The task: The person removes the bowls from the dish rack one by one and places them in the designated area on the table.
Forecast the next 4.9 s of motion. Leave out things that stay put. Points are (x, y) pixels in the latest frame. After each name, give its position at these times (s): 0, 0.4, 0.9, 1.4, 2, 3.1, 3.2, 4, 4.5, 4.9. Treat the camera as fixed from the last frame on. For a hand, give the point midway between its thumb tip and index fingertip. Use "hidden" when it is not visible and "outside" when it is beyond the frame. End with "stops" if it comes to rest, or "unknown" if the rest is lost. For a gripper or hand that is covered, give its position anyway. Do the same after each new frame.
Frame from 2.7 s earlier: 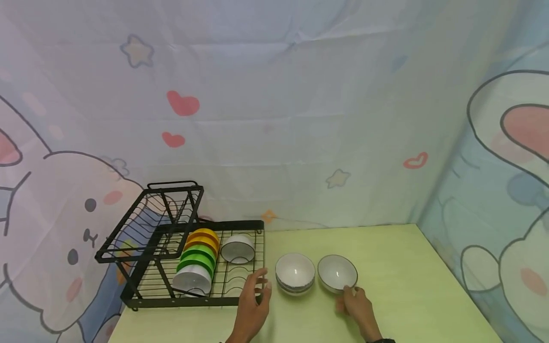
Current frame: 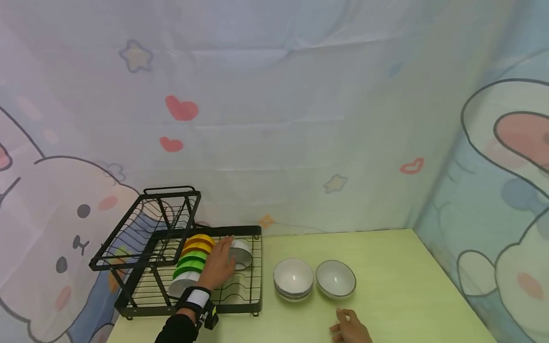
left hand: (245, 240) (248, 242) (250, 244) (250, 247) (250, 254) stops

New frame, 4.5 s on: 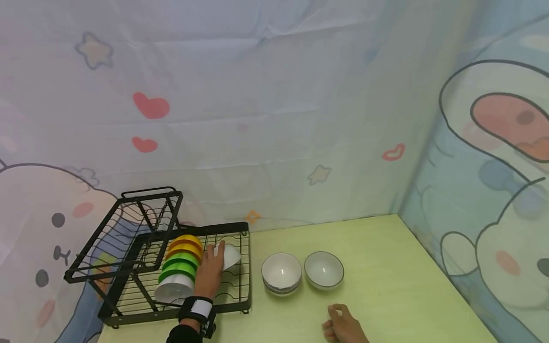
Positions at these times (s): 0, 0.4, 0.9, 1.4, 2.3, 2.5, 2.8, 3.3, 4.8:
white bowl with dark rim: (228, 256) (233, 258) (241, 265) (257, 278) (289, 294) (291, 294) (294, 295) (297, 298) (315, 287)
left hand: (233, 248) (236, 250) (243, 261) (256, 272) (283, 284) (285, 284) (287, 284) (289, 284) (298, 277)
right hand: (334, 297) (332, 296) (327, 295) (322, 294) (307, 291) (308, 290) (309, 288) (311, 289) (325, 284)

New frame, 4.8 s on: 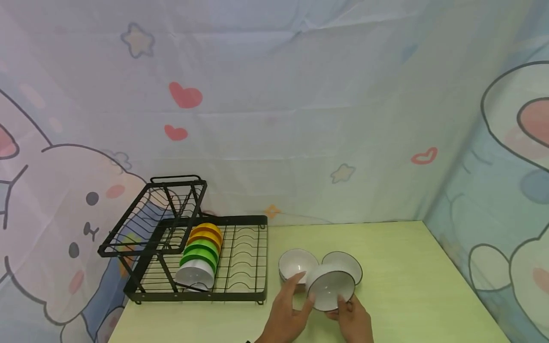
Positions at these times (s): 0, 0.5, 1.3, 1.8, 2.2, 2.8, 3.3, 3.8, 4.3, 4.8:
white bowl with dark rim: (330, 287) (344, 275) (344, 266) stops
left hand: (314, 274) (308, 274) (303, 270) (299, 271) (294, 271) (278, 273) (232, 258) (215, 255) (219, 260) (219, 266)
right hand: (341, 285) (352, 281) (352, 275) (353, 274) (353, 275) (353, 283) (350, 291) (349, 290) (352, 291) (354, 292)

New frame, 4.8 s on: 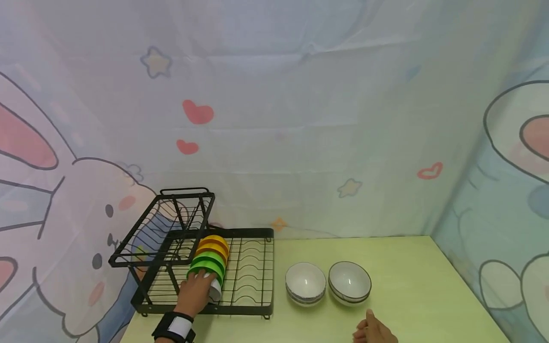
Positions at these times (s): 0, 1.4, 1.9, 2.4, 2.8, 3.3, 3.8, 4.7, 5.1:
plain white bowl: (212, 288) (223, 279) (236, 283) (260, 302) (273, 310) (281, 311) (289, 308) (291, 309) (289, 325)
left hand: (225, 277) (227, 270) (237, 275) (258, 286) (270, 291) (277, 294) (282, 289) (289, 277) (287, 276)
right hand: (361, 307) (358, 308) (354, 311) (340, 311) (329, 311) (317, 310) (308, 305) (313, 304) (312, 318)

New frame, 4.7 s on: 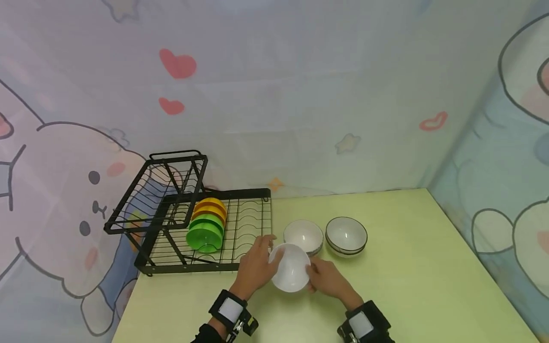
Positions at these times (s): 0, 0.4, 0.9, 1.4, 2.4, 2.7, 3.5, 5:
plain white bowl: (290, 268) (288, 281) (280, 289) stops
green plastic bowl: (204, 238) (204, 238) (204, 238) (204, 238) (207, 240) (207, 242) (207, 241) (245, 235)
left hand: (287, 238) (285, 238) (283, 238) (277, 235) (224, 223) (221, 225) (220, 228) (246, 225)
right hand: (310, 261) (310, 273) (304, 277) (306, 272) (315, 271) stops

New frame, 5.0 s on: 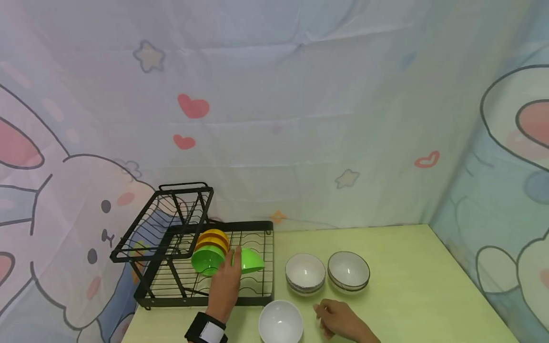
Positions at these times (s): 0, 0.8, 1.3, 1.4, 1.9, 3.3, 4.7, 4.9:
green plastic bowl: (249, 260) (293, 277) (301, 289) (302, 292) (316, 301) (329, 317) stops
left hand: (248, 254) (282, 266) (292, 267) (294, 267) (284, 266) (259, 271) (227, 246) (226, 248)
right hand: (319, 302) (309, 285) (321, 291) (324, 292) (338, 298) (351, 313) (354, 309) (353, 308)

